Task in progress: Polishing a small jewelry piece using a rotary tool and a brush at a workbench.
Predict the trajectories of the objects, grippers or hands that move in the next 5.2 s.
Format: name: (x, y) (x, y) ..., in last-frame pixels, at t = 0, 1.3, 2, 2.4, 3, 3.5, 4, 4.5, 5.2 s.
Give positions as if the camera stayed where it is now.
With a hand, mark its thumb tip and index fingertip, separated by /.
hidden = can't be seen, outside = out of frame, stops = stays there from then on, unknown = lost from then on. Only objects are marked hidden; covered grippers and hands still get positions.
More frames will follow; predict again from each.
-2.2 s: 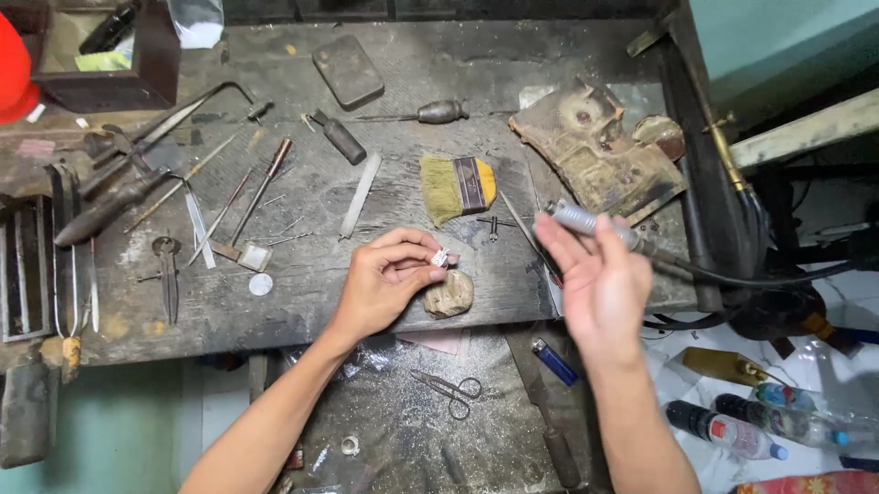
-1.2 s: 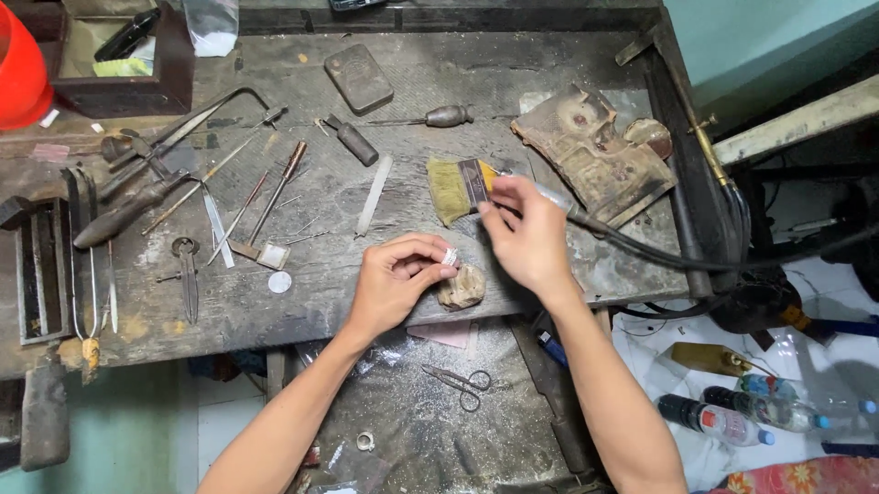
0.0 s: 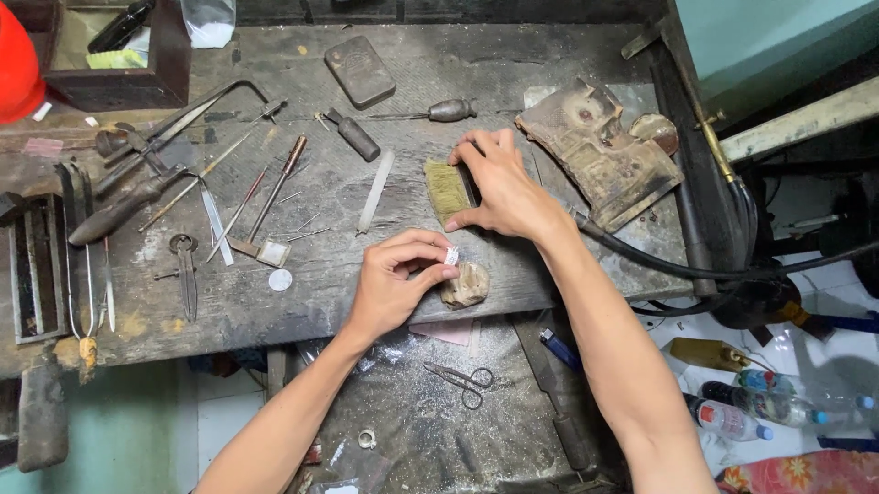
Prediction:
small silver jewelry piece: (450, 257) hidden (452, 387) (470, 275) (478, 260) stops
silver rotary tool handpiece: (544, 212) (544, 212) (544, 212) (544, 212) (548, 200) (602, 281) (563, 246) (562, 257) (560, 261)
wide brush with stubby yellow handle: (453, 191) (516, 375) (526, 335) (555, 154) stops
left hand: (457, 269)/(452, 262) (453, 357)/(482, 343) (446, 377)/(461, 403) (471, 285)/(469, 280) (477, 270)/(473, 240) (474, 269)/(485, 260) (474, 268)/(480, 259) (475, 267)/(477, 259) (475, 269)/(469, 259)
right hand: (449, 227)/(453, 164) (515, 381)/(560, 347) (523, 327)/(546, 304) (560, 174)/(594, 127) (541, 219)/(547, 199) (573, 288)/(624, 291) (534, 251)/(568, 237) (531, 262)/(571, 254) (526, 267)/(570, 260)

